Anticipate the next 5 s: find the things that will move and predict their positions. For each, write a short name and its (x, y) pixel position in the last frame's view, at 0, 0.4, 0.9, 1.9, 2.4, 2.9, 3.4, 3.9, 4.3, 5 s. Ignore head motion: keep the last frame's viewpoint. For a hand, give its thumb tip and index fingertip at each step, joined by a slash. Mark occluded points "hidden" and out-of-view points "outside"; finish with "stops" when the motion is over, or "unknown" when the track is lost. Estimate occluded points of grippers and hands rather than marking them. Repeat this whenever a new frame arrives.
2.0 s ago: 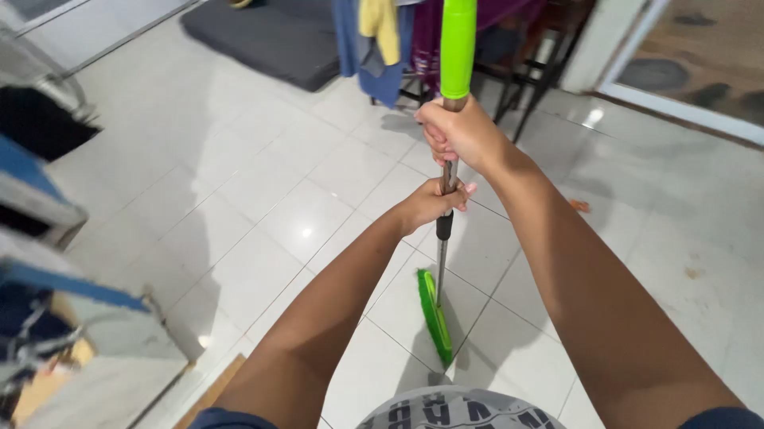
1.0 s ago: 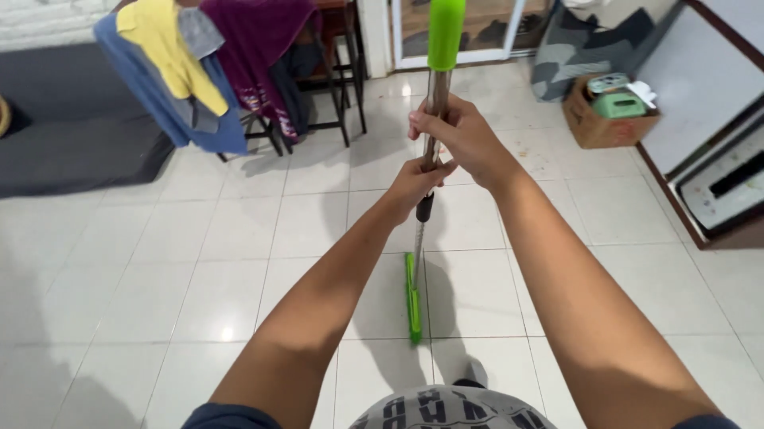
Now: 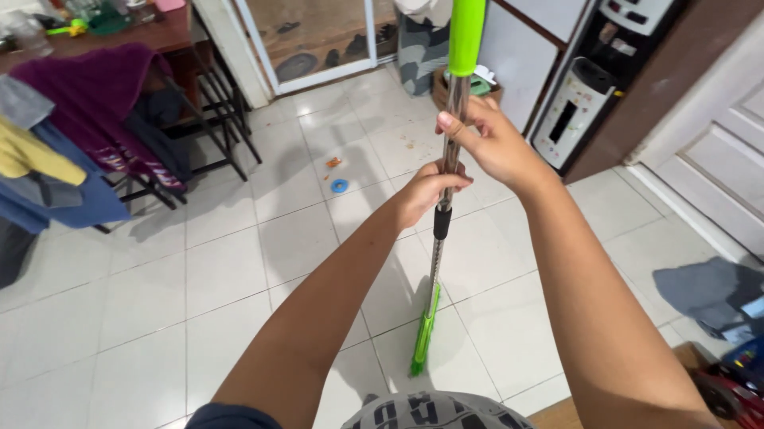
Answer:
green broom with metal handle: (442, 220) (469, 216) (515, 206) (646, 230) (650, 253) (622, 224) (579, 187) (653, 144) (756, 166) outside
left hand: (468, 179)/(464, 174) (502, 137)/(503, 143) (563, 122)/(564, 123) (697, 151)/(692, 155) (707, 186)/(671, 193) (675, 157)/(647, 161) (631, 118)/(604, 122) (753, 47)/(720, 55) outside outside
right hand: (441, 121)/(442, 133) (532, 120)/(505, 119) (553, 200)/(539, 185) (616, 242)/(628, 223) (618, 270)/(625, 262) (591, 234)/(600, 230) (552, 199)/(561, 196) (610, 167)/(618, 153) (703, 195)/(710, 182) (739, 202)/(749, 204)

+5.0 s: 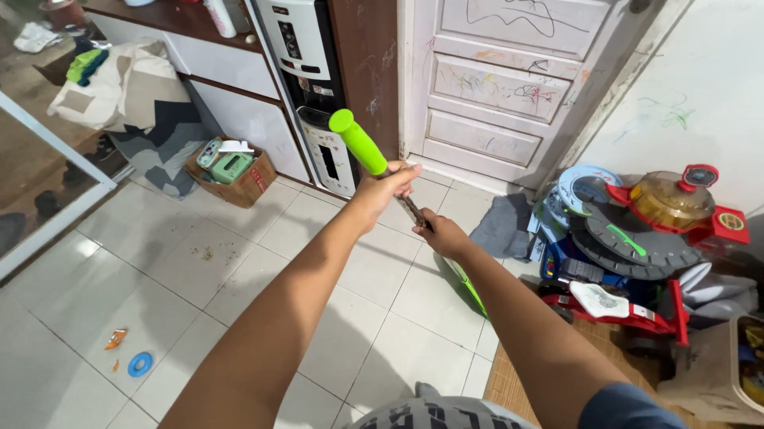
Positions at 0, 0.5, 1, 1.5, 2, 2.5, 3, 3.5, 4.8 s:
green broom with metal handle: (420, 220) (357, 220) (342, 213) (385, 169) (429, 143) (442, 137) (433, 160) (404, 175) (366, 149)
left hand: (420, 167)/(401, 187) (345, 154)/(323, 169) (318, 138)/(293, 160) (368, 108)/(349, 135) (426, 78)/(405, 105) (450, 97)/(437, 119) (449, 136)/(435, 148) (418, 149)/(405, 158) (362, 104)/(348, 118)
right hand: (412, 229)/(420, 224) (353, 227)/(362, 222) (345, 216)/(356, 211) (387, 181)/(394, 175) (424, 158)/(430, 153) (436, 154)/(438, 136) (429, 171)/(424, 160) (404, 189)/(399, 174) (366, 161)/(369, 148)

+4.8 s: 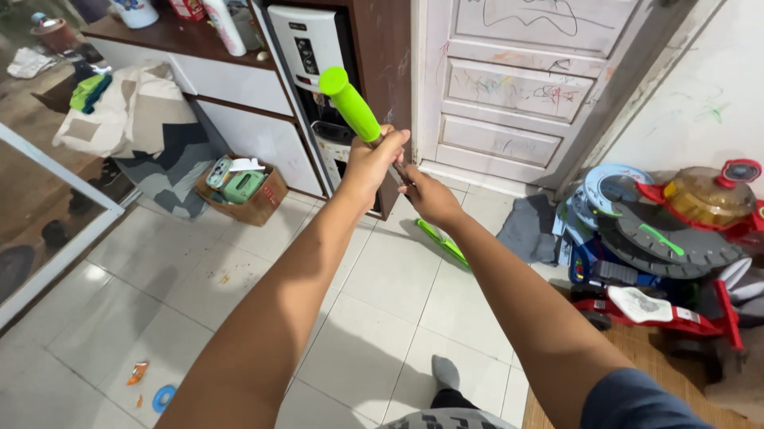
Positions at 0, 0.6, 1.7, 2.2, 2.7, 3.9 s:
green broom with metal handle: (403, 179) (432, 117) (385, 166) (358, 203) (327, 225) (335, 274)
left hand: (405, 133)/(390, 150) (438, 80)/(432, 98) (398, 134)/(391, 145) (366, 164)/(353, 176) (322, 168)/(315, 178) (301, 206)/(277, 228)
right hand: (400, 189)/(402, 174) (432, 131)/(428, 114) (388, 176)/(384, 161) (356, 210)/(357, 195) (324, 227)/(331, 208) (324, 278)/(339, 263)

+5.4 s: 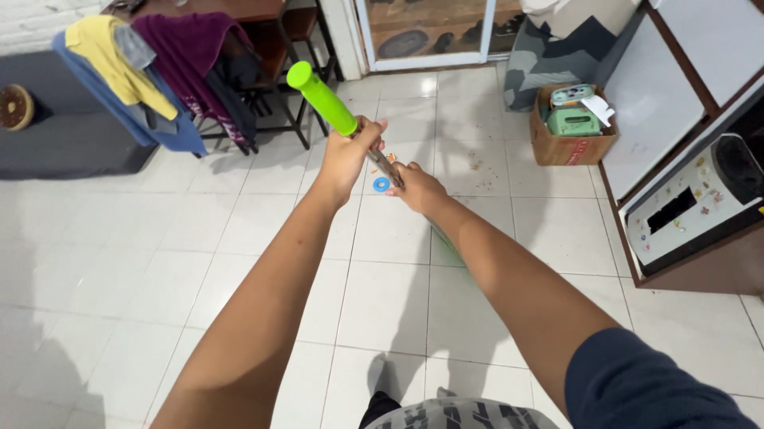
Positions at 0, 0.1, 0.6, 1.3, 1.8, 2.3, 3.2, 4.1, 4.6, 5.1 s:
green broom with metal handle: (396, 181) (394, 188) (393, 223) (438, 318) (438, 358) (440, 380) outside outside outside outside
left hand: (382, 123)/(372, 143) (379, 132)/(371, 151) (389, 193)/(376, 203) (467, 343)/(460, 335) (465, 428)/(459, 397) (417, 427)/(433, 420) outside outside outside outside
right hand: (386, 193)/(394, 178) (384, 196)/(390, 182) (387, 230)/(387, 220) (441, 294)/(431, 290) (449, 326)/(438, 326) (424, 333)/(425, 341) (423, 421)/(422, 420) outside outside outside

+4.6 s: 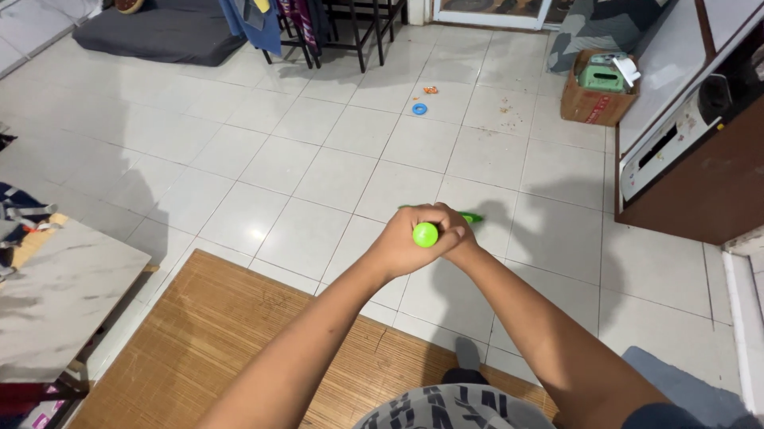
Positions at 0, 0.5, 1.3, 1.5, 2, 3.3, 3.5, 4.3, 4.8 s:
green broom with metal handle: (430, 229) (448, 195) (435, 128) (422, 111) (399, 91) (279, 159) (268, 153) (276, 161) (313, 130)
left hand: (460, 234)/(440, 242) (475, 208)/(463, 211) (457, 122)/(449, 126) (435, 86)/(429, 94) (394, 21)/(389, 38) (217, 152)/(211, 137) (267, 176)/(241, 156) (283, 173)/(279, 180) (319, 153)/(313, 160)
right hand: (416, 233)/(422, 230) (438, 210)/(443, 209) (423, 153)/(423, 149) (410, 126)/(411, 124) (396, 112)/(388, 103) (223, 127)/(233, 119) (198, 116)/(207, 102) (223, 71)/(247, 74) (281, 58)/(300, 59)

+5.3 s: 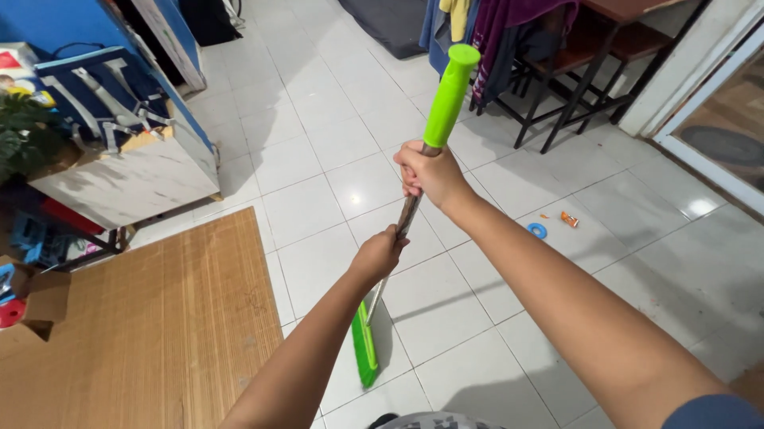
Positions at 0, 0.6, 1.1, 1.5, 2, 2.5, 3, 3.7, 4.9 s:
green broom with metal handle: (401, 231) (447, 217) (514, 199) (581, 201) (582, 222) (560, 219) (411, 230) (407, 221) (590, 135)
left hand: (407, 241)/(397, 240) (452, 225)/(440, 228) (509, 212)/(497, 212) (571, 208)/(555, 211) (567, 218)/(558, 213) (544, 200)/(528, 200) (409, 233)/(397, 236) (399, 233)/(391, 229) (573, 148)/(565, 144)
right hand: (397, 156)/(415, 172) (444, 135)/(453, 149) (529, 121)/(548, 135) (591, 127)/(601, 141) (570, 156)/(584, 171) (556, 90)/(574, 111) (442, 97)/(461, 120) (432, 156)/(454, 167) (573, 46)/(586, 58)

